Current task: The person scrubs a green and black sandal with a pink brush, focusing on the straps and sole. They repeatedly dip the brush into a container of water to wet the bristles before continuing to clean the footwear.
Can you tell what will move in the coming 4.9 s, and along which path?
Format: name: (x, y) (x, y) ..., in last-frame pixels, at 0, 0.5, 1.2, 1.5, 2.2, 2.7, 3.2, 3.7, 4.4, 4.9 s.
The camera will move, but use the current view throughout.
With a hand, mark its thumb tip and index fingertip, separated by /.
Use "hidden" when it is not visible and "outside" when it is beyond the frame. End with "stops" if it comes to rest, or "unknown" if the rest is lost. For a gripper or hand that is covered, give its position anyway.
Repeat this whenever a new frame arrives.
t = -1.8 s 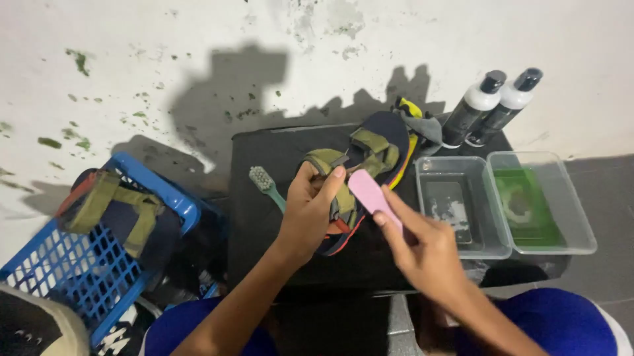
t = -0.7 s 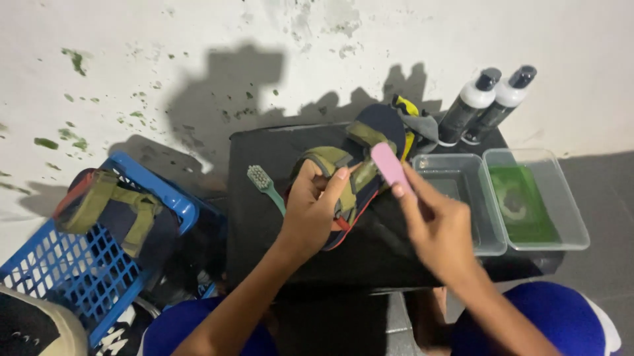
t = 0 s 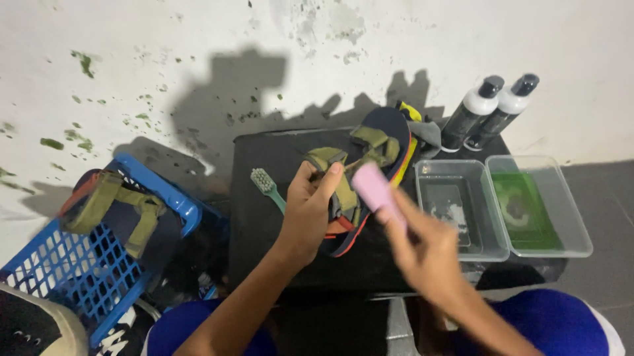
pink scrub brush: (377, 195) (383, 184) (386, 183) (376, 195) (376, 198) (391, 180) (373, 204) (440, 161) (408, 195) (405, 176)
left hand: (341, 159)/(326, 175) (342, 151)/(327, 176) (331, 167)/(339, 167) (330, 171)/(338, 169) (338, 162)/(331, 181) (345, 160)/(329, 177) (332, 172)/(338, 169) (335, 174)/(334, 181) (342, 171)/(341, 180) (338, 174)/(340, 178)
right hand: (387, 221)/(391, 192) (393, 206)/(398, 177) (396, 206)/(402, 174) (387, 219)/(393, 187) (386, 221)/(388, 192) (398, 205)/(400, 178) (382, 227)/(386, 195) (446, 176)/(460, 156) (418, 220)/(422, 186) (412, 196)/(419, 171)

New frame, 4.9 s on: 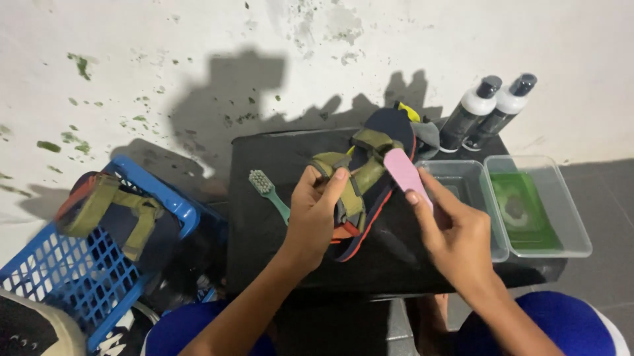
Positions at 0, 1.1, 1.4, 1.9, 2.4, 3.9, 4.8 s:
pink scrub brush: (407, 179) (390, 191) (401, 180) (370, 212) (395, 180) (386, 195) (393, 185)
left hand: (341, 177)/(343, 181) (336, 176)/(340, 178) (336, 176)/(342, 176) (329, 173)/(338, 169) (330, 172)/(336, 175) stops
right hand: (415, 199)/(422, 174) (398, 216)/(408, 185) (409, 204)/(420, 174) (378, 236)/(383, 202) (403, 202)/(414, 175) (394, 222)/(403, 189) (402, 208)/(412, 180)

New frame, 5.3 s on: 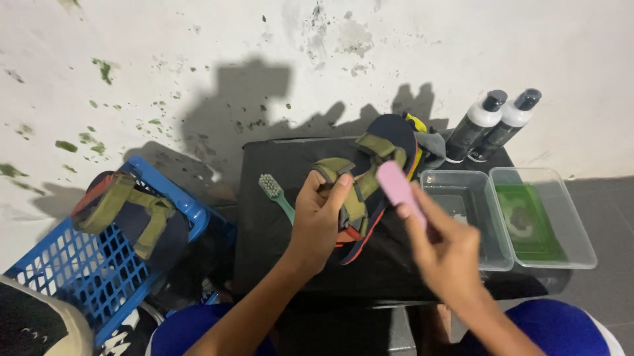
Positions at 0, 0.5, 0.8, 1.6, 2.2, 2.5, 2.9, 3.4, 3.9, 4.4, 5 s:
pink scrub brush: (399, 192) (384, 211) (381, 212) (454, 172) (441, 189) (402, 191) (383, 205) (397, 188) (383, 212) (404, 186) (390, 199)
left hand: (345, 182)/(344, 190) (350, 187)/(344, 194) (355, 176)/(339, 199) (352, 185)/(340, 198) (355, 184)/(351, 186) (369, 178)/(343, 201) (348, 187)/(343, 187) (346, 189)/(336, 192) (350, 187)/(341, 192) (348, 183)/(343, 184) (352, 188)/(331, 197)
right hand: (407, 217)/(416, 189) (391, 233)/(398, 201) (386, 235)/(392, 205) (455, 185)/(475, 172) (448, 209)/(458, 184) (409, 213)/(413, 188) (390, 229)/(395, 199) (403, 208)/(408, 181) (389, 236)/(395, 205) (410, 208)/(417, 181) (399, 222)/(403, 193)

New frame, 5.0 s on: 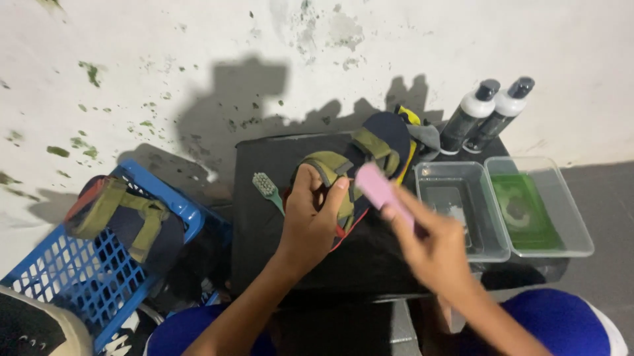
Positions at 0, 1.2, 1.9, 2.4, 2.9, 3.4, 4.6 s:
green and black sandal: (355, 180) (358, 181) (338, 187) (357, 182) (353, 191) (350, 195) (336, 210)
pink scrub brush: (382, 195) (380, 200) (446, 215) (426, 196) (405, 206) (409, 196) (387, 214)
left hand: (343, 185)/(321, 195) (334, 180)/(330, 183) (332, 181)/(320, 185) (332, 170)/(329, 168) (319, 170)/(319, 170) (321, 173)/(321, 172) (326, 180)/(320, 185)
right hand: (392, 218)/(395, 188) (388, 223)/(392, 194) (451, 226)/(460, 218) (434, 217)/(441, 189) (415, 231)/(422, 198) (416, 221)/(426, 189) (399, 219)/(390, 199)

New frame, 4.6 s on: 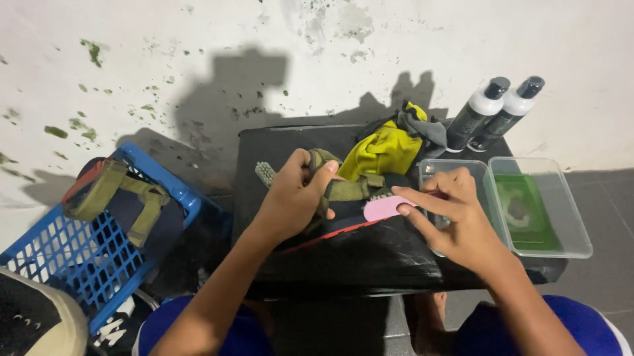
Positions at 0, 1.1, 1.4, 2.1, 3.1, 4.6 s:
green and black sandal: (342, 201) (338, 199) (338, 196) stops
pink scrub brush: (392, 207) (393, 200) (464, 171) (410, 186) (387, 185) (409, 182)
left hand: (333, 170)/(326, 175) (332, 162)/(323, 174) (326, 161)/(322, 168) (333, 168)/(324, 176) (329, 157)/(320, 170) (328, 159)/(320, 169)
right hand: (404, 212)/(396, 192) (405, 206)/(399, 186) (471, 183)/(477, 162) (418, 195)/(423, 180) (396, 191)/(399, 179) (419, 189)/(425, 181)

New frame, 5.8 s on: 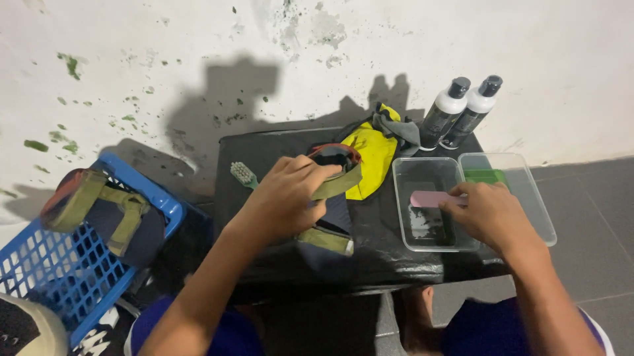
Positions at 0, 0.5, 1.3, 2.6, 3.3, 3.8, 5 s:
pink scrub brush: (438, 200) (429, 202) (417, 196) (350, 179) (343, 185) (356, 171) (342, 188)
left hand: (321, 201)/(334, 167) (312, 199)/(323, 168) (332, 188)/(310, 195) (330, 187)/(331, 193) (331, 188)/(327, 182) (331, 181)/(330, 177) (333, 183)/(332, 180)
right hand: (444, 204)/(454, 200) (435, 207)/(444, 196) (426, 202)/(432, 200) (357, 194)/(358, 188) (349, 201)/(354, 201) (365, 183)/(368, 190) (347, 206)/(354, 204)

